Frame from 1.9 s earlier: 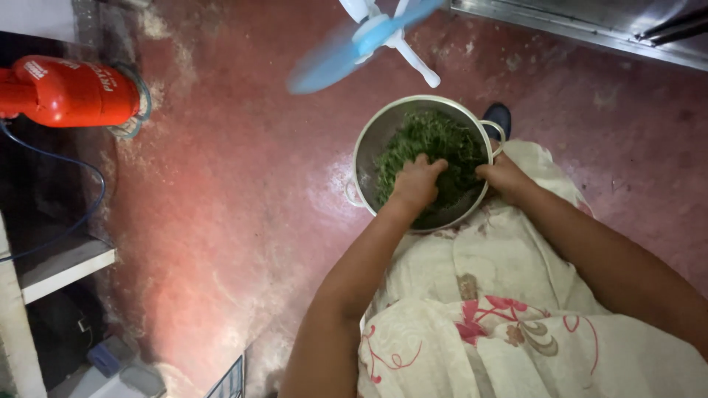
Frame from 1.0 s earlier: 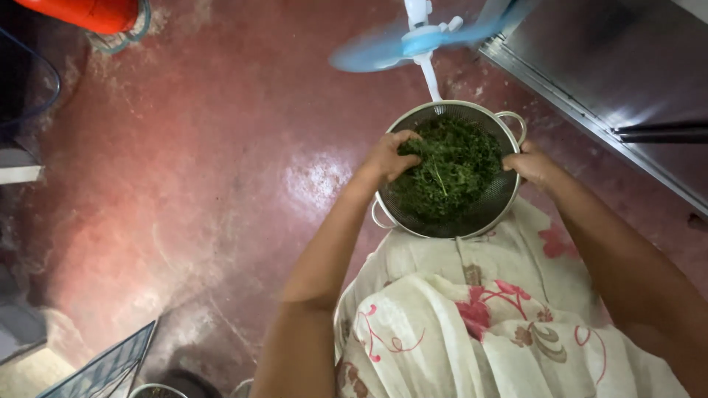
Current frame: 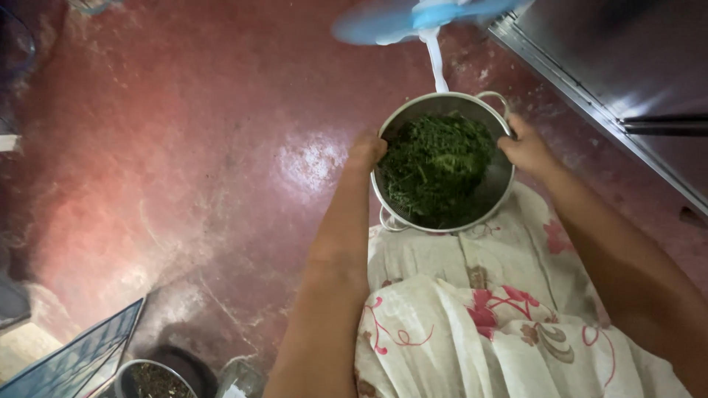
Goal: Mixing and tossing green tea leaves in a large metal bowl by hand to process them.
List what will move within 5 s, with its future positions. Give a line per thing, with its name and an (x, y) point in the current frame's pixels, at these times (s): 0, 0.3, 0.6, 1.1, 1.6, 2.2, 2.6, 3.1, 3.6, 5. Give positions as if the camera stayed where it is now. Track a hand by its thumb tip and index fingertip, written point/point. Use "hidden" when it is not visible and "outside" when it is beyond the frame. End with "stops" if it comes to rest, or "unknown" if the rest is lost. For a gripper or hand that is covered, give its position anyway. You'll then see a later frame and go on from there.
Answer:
metal mesh colander with two handles: (444, 163) (443, 162) (440, 163) (446, 163) (451, 158) (459, 155) (455, 157) stops
bunch of green tea leaves: (437, 165) (433, 166) (445, 160) (437, 164) (437, 159) (440, 156) (446, 153) stops
left hand: (384, 161)/(379, 146) (382, 151)/(383, 148) (379, 158)/(379, 152) (394, 147)/(395, 146) (411, 137)/(393, 135) (399, 142)/(403, 111) (398, 148)/(397, 117) (416, 152)/(401, 116) (419, 148)/(395, 116) (415, 155)/(396, 121)
right hand: (497, 144)/(496, 129) (444, 173)/(457, 130) (480, 166)/(479, 143) (450, 177)/(439, 162) (446, 184)/(445, 154) (467, 183)/(462, 170) (493, 169)/(489, 152) (442, 189)/(442, 147) (447, 176)/(440, 146) (447, 193)/(435, 168)

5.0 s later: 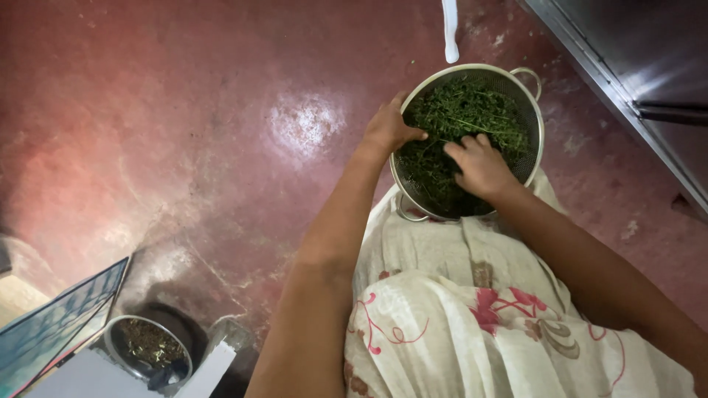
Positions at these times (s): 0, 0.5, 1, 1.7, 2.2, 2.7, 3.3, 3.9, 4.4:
bunch of green tea leaves: (464, 135) (453, 138) (458, 131) (457, 142) (453, 141) (450, 136) (454, 140) (446, 133) (448, 134)
left hand: (426, 134)/(407, 92) (421, 131)/(405, 93) (439, 130)/(405, 93) (409, 132)/(405, 94) (411, 132)/(403, 96) (435, 138)/(401, 97) (408, 135)/(397, 100) (424, 140)/(405, 99) (409, 140)/(397, 104)
right hand: (457, 177)/(447, 149) (463, 151)/(460, 143) (432, 200)/(421, 157) (507, 175)/(488, 170) (490, 148)/(484, 133) (449, 161)/(453, 142) (515, 156)/(512, 147) (460, 126)/(465, 109) (500, 139)/(496, 127)

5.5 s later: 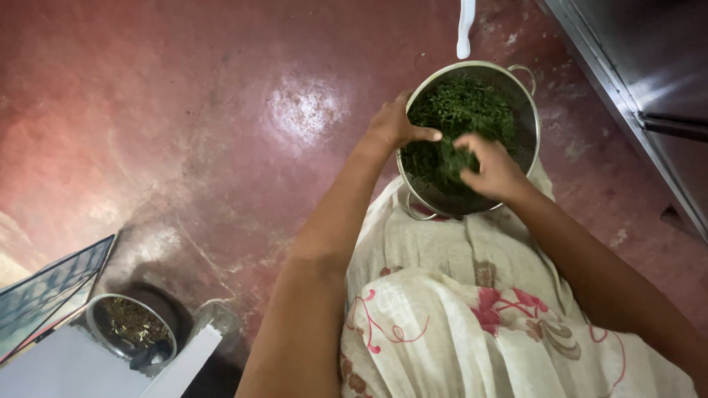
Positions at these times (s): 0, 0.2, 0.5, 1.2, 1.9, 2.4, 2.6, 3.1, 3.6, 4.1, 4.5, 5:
bunch of green tea leaves: (458, 130) (448, 129) (453, 127) (456, 134) (457, 131) (457, 130) (468, 124) (466, 127) (462, 133) (469, 124) (465, 132) (464, 146)
left hand: (440, 134)/(411, 91) (443, 135)/(408, 92) (431, 133)/(419, 89) (413, 136)/(404, 96) (414, 134)/(406, 94) (413, 132)/(406, 93) (439, 132)/(412, 91) (425, 137)/(408, 91) (419, 130)/(412, 91) (422, 126)/(421, 85) (411, 124)/(412, 90) (419, 123)/(411, 101)
right hand: (466, 178)/(457, 148) (457, 131)/(463, 108) (440, 135)/(448, 105) (486, 188)/(478, 164) (456, 182)/(457, 155) (467, 171)/(475, 149) (437, 163)/(440, 132) (425, 167)/(424, 158) (474, 142)/(485, 135) (452, 144)/(455, 133) (468, 187)/(468, 174) (463, 145)/(452, 121)

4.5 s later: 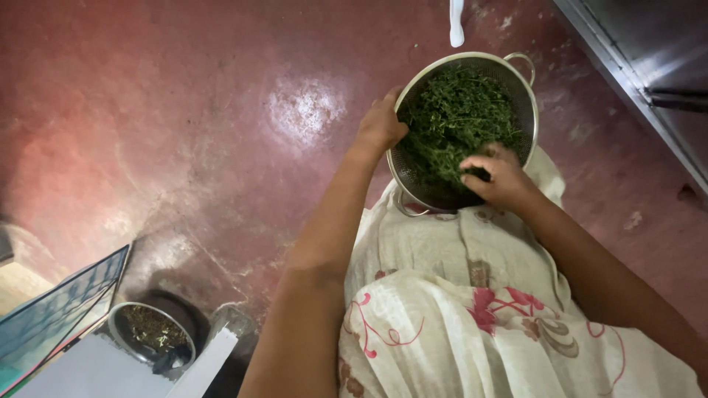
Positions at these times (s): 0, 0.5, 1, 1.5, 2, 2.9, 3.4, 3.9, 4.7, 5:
bunch of green tea leaves: (458, 127) (457, 143) (458, 128) (455, 134) (460, 141) (456, 147) (446, 135) (444, 133) (447, 130) (456, 137)
left hand: (404, 121)/(403, 87) (412, 120)/(404, 98) (409, 117)/(407, 98) (410, 118)/(399, 104) (405, 120)/(403, 110) (407, 118)/(404, 106) (426, 126)/(406, 105) (408, 128)/(400, 107) (419, 127)/(412, 89) (401, 130)/(396, 112)
right hand: (465, 183)/(464, 170) (455, 142)/(443, 119) (470, 126)/(460, 115) (484, 155)/(500, 113) (518, 165)/(504, 137) (490, 163)/(488, 116) (450, 143)/(478, 109) (468, 147)/(479, 108) (459, 145)/(469, 114) (507, 145)/(511, 121)

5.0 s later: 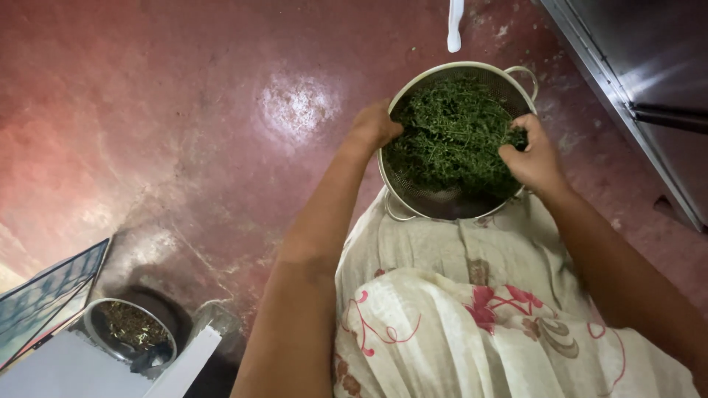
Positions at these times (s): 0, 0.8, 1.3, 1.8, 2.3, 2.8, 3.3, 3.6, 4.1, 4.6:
metal mesh colander with two handles: (459, 142) (465, 139) (463, 142) (443, 138) (463, 139) (461, 138) (467, 144) (453, 139) (463, 138) (460, 137)
bunch of green tea leaves: (456, 137) (477, 150) (457, 134) (447, 132) (433, 139) (435, 143) (429, 152) (439, 140) (439, 130) (435, 140)
left hand: (401, 128)/(397, 111) (397, 116)/(411, 93) (406, 121)/(400, 100) (383, 127)/(378, 125) (400, 121)/(396, 106) (397, 118)/(398, 102) (409, 119)/(406, 103) (400, 123)/(384, 110) (398, 121)/(397, 102) (393, 119)/(400, 100)
right hand: (506, 147)/(510, 124) (525, 203)/(538, 177) (476, 144)/(490, 110) (479, 149)/(475, 120) (454, 150)/(455, 99) (458, 167)/(447, 137) (433, 171)/(452, 121) (466, 151)/(461, 116) (454, 153)/(468, 95) (470, 169)/(455, 128)

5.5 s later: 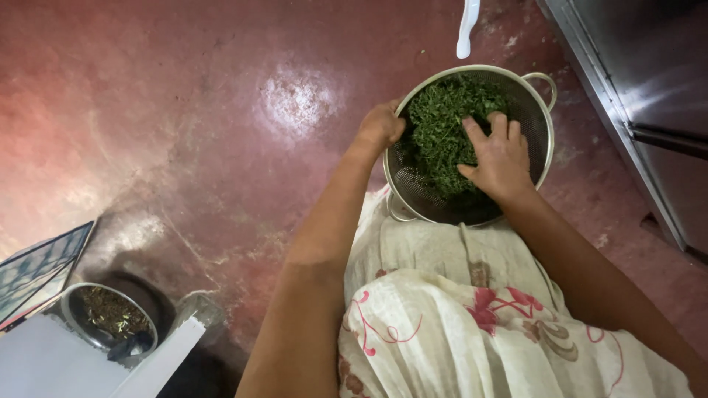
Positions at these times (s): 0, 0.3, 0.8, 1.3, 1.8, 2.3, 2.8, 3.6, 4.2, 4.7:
metal mesh colander with two handles: (469, 146) (466, 145) (461, 145) (461, 143) (461, 149) (466, 147) (461, 141) (445, 127) (542, 139) (532, 147)
bunch of green tea leaves: (456, 137) (450, 139) (452, 142) (450, 141) (458, 134) (459, 137) (456, 139) (453, 124) (547, 130) (537, 141)
left hand: (399, 121)/(407, 102) (400, 119)/(407, 99) (395, 124)/(400, 104) (390, 125)/(395, 108) (394, 129)/(397, 116) (396, 130)/(401, 117) (393, 130)/(395, 119) (390, 126)/(385, 108) (480, 131)/(485, 105) (485, 173)/(477, 169)
right hand: (464, 168)/(469, 124) (467, 159)/(470, 143) (491, 138)/(487, 123) (477, 159)/(479, 149) (450, 194)/(447, 155) (451, 188)/(455, 150) (478, 160)/(459, 139) (472, 157)/(461, 146) outside outside

